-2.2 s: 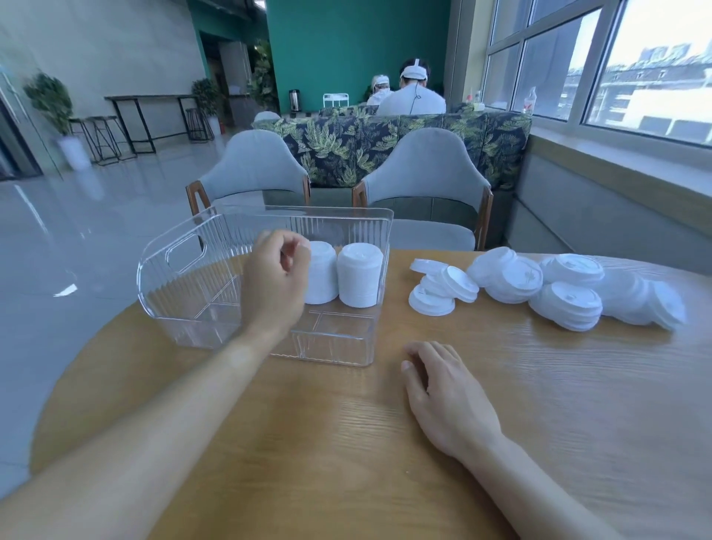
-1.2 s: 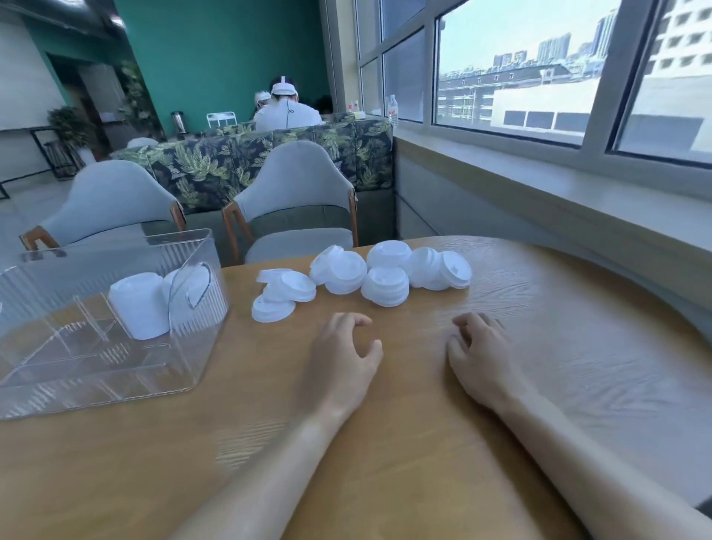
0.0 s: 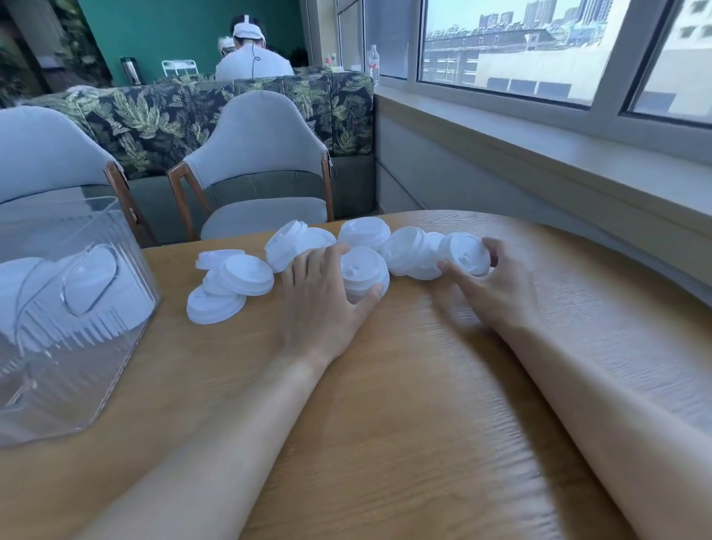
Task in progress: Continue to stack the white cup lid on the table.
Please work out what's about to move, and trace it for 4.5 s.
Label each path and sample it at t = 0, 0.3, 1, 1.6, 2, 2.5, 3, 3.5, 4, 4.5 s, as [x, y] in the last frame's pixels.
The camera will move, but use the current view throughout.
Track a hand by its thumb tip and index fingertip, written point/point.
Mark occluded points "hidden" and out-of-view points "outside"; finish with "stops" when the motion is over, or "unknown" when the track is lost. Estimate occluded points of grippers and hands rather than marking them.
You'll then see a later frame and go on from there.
white cup lid: [363, 269] [347, 288] [266, 372] [282, 379] [325, 396] [324, 397] [326, 407] [326, 404] [334, 378] [367, 364]
white cup lid: [465, 255] [466, 287] [337, 431] [331, 421] [339, 424] [325, 415] [326, 423] [326, 420] [333, 389] [365, 374]
left hand: [376, 283]/[346, 255] [368, 307]/[333, 269] [283, 393]/[230, 335] [303, 418]/[248, 346] [351, 448]/[312, 367] [359, 442]/[310, 381] [361, 451]/[315, 388] [357, 442]/[315, 384] [337, 406]/[327, 328] [364, 295]/[344, 268]
right hand: [441, 261]/[477, 243] [442, 294]/[486, 263] [311, 466]/[352, 361] [326, 458]/[349, 374] [374, 399]/[361, 367] [356, 399]/[352, 374] [357, 406]/[352, 381] [358, 403]/[350, 383] [324, 395]/[361, 334] [359, 373]/[379, 335]

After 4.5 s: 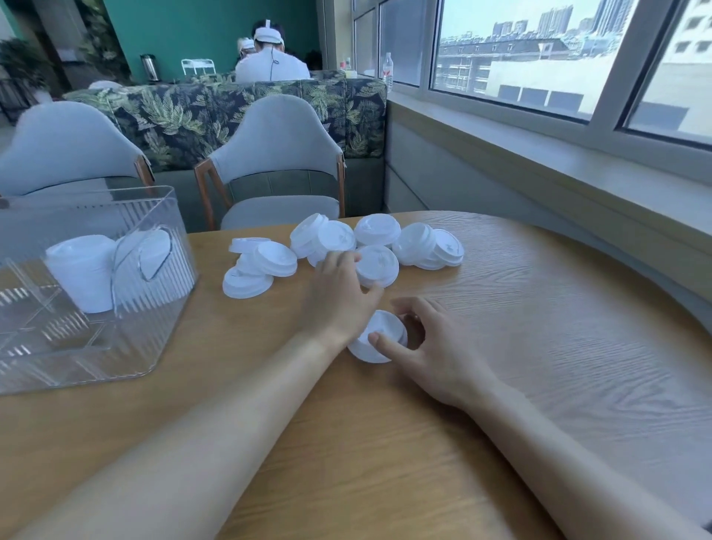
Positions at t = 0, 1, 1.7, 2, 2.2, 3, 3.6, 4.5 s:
white cup lid: [379, 333] [376, 337] [356, 378] [355, 379] [355, 380] [356, 387] [349, 386] [347, 383]
white cup lid: [377, 341] [376, 345] [355, 387] [355, 388] [355, 389] [358, 396] [350, 394] [347, 390]
white cup lid: [376, 265] [330, 284] [281, 360] [282, 361] [280, 354] [340, 363] [345, 377] [345, 376]
left hand: [377, 278]/[360, 255] [344, 298]/[316, 257] [286, 390]/[279, 320] [309, 382]/[275, 307] [302, 372]/[267, 308] [353, 391]/[322, 323] [362, 412]/[334, 341] [360, 412]/[334, 354]
right hand: [373, 337]/[389, 310] [363, 358]/[385, 317] [346, 411]/[366, 351] [349, 413]/[365, 344] [349, 414]/[366, 344] [388, 364]/[371, 339] [378, 363]/[367, 354] [374, 366]/[365, 355]

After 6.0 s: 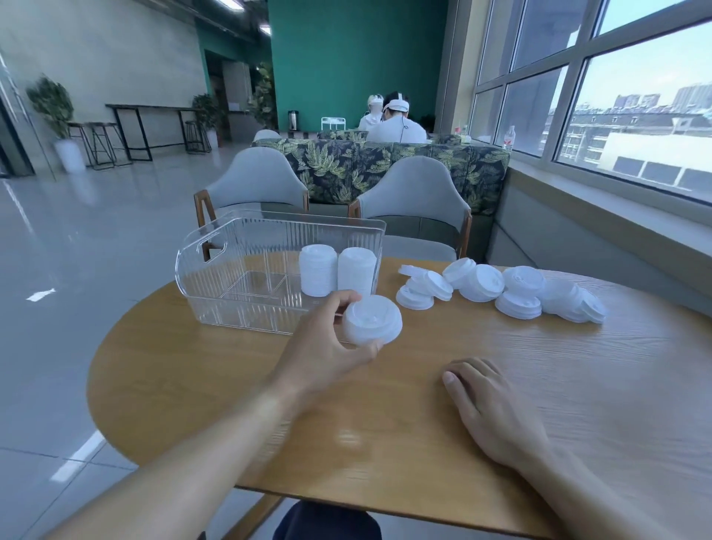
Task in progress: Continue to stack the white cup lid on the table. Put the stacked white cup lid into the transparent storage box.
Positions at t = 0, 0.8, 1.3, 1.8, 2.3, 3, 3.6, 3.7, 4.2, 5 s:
white cup lid: [372, 322] [348, 302] [353, 310] [354, 311] [348, 311] [339, 311] stops
white cup lid: [372, 327] [349, 307] [354, 314] [354, 315] [347, 315] [338, 315] stops
white cup lid: [372, 317] [347, 295] [353, 305] [353, 306] [345, 307] stops
left hand: [381, 348]/[362, 303] [348, 311]/[341, 297] [349, 316]/[332, 311] [352, 318]/[340, 305] [351, 281]/[342, 300] [450, 357]/[438, 367] [527, 331]/[522, 301] [535, 324]/[529, 295] [577, 309]/[562, 277] [578, 301]/[557, 280]
right hand: [450, 373]/[442, 381] [409, 341]/[403, 352] [407, 334]/[401, 348] [407, 335]/[402, 349] [419, 354]/[418, 358] [506, 383]/[508, 381] [584, 351]/[587, 341] [589, 340]/[598, 330] [583, 313]/[614, 298] [577, 313]/[604, 295]

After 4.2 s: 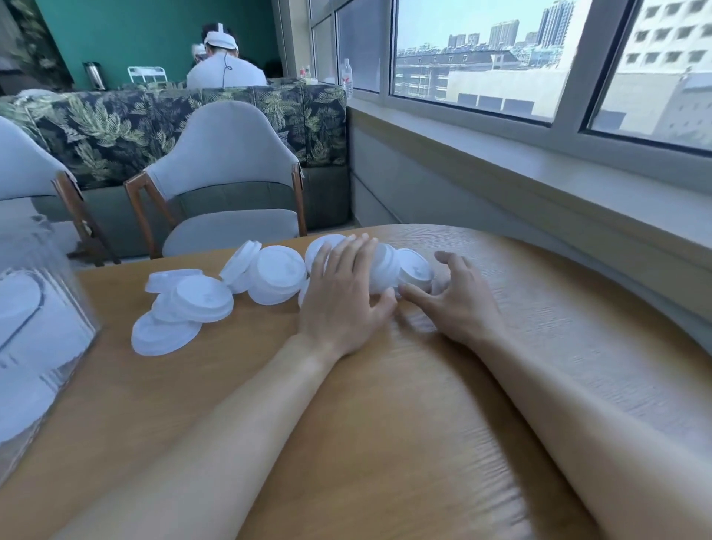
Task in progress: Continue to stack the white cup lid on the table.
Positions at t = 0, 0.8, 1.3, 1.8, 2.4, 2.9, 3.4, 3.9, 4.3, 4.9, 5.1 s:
white cup lid: [380, 266] [381, 267] [384, 270] [328, 349] [240, 452] [234, 454] [245, 438] [309, 442] [319, 444] stops
white cup lid: [413, 269] [416, 273] [423, 284] [442, 344] [341, 473] [335, 475] [313, 484] [331, 479] [317, 481] [314, 484] [313, 486]
left hand: [389, 286]/[370, 242] [390, 273]/[369, 245] [393, 278]/[368, 250] [349, 375]/[313, 314] [257, 503]/[211, 397] [222, 506]/[203, 399] [250, 500]/[206, 402] [321, 506]/[284, 407] [339, 522]/[304, 425] [340, 525]/[296, 437] [340, 530]/[298, 442]
right hand: [401, 286]/[436, 252] [394, 288]/[425, 251] [402, 301]/[427, 269] [416, 369]/[455, 315] [322, 535]/[363, 409] [341, 522]/[359, 416] [314, 539]/[338, 443] [371, 451]/[359, 410] [361, 464]/[347, 424] [351, 468]/[345, 425] [351, 468]/[345, 427]

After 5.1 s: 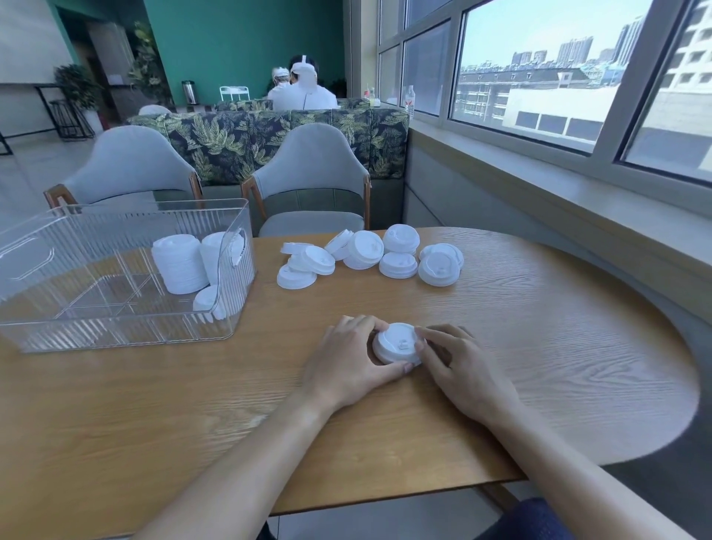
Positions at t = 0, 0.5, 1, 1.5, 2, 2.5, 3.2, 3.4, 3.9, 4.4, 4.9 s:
white cup lid: [397, 342] [404, 338] [430, 330] [464, 313] [462, 310] [459, 316] [401, 353] [402, 354] [405, 359] [400, 357] [399, 358]
white cup lid: [397, 351] [404, 345] [430, 336] [463, 318] [461, 315] [457, 321] [400, 359] [401, 360] [406, 365] [402, 363] [400, 364]
white cup lid: [438, 267] [438, 267] [438, 267] [438, 267] [443, 268] [425, 273] [382, 321] [381, 329] [398, 341] [396, 347] [396, 348]
left hand: [413, 365]/[389, 330] [408, 357]/[397, 323] [403, 306]/[402, 296] [445, 287]/[427, 254] [452, 277]/[432, 247] [432, 284]/[412, 256] [388, 331]/[366, 296] [391, 341]/[367, 301] [412, 358]/[391, 323] [410, 366]/[387, 333] [408, 369]/[386, 335]
right hand: [419, 342]/[414, 329] [406, 346]/[417, 311] [422, 342]/[432, 307] [457, 323]/[466, 290] [455, 321]/[465, 287] [449, 326]/[464, 291] [391, 367]/[405, 320] [397, 365]/[412, 316] [426, 332]/[417, 333] [423, 345]/[413, 339] [420, 346]/[413, 344]

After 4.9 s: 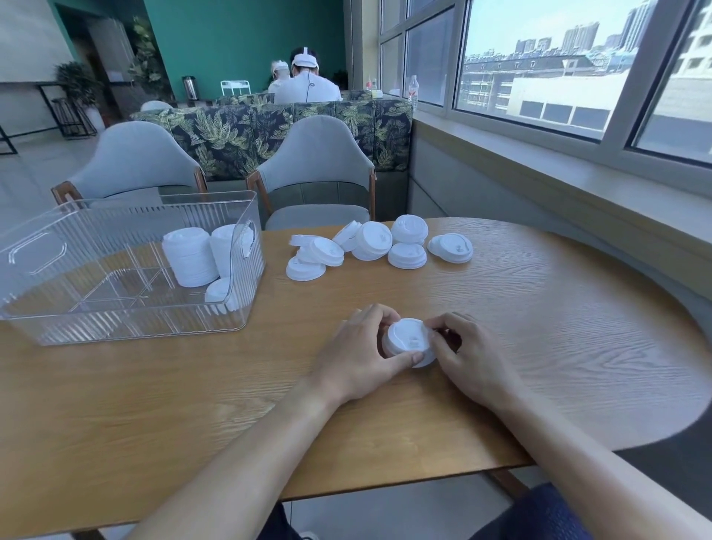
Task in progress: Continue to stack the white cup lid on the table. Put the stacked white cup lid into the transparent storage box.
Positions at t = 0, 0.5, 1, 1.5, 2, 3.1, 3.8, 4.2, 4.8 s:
white cup lid: [412, 346] [407, 344] [369, 350] [230, 315] [188, 274] [222, 289] stops
white cup lid: [413, 353] [407, 351] [368, 356] [229, 321] [188, 279] [222, 293] stops
white cup lid: [408, 337] [406, 338] [369, 344] [231, 309] [188, 269] [221, 284] stops
left hand: [421, 357]/[398, 324] [426, 363]/[400, 324] [388, 373]/[364, 327] [250, 332]/[238, 286] [203, 289]/[189, 249] [232, 301]/[221, 283] [230, 302]/[220, 288] [231, 286]/[212, 256] [261, 315]/[241, 348]
right hand: [432, 335]/[425, 333] [428, 333]/[419, 331] [422, 339]/[418, 341] [358, 351]/[358, 351] [309, 338]/[308, 339] [300, 331]/[300, 332] [300, 330]/[299, 331] [304, 328]/[303, 331] [335, 348]/[329, 346]

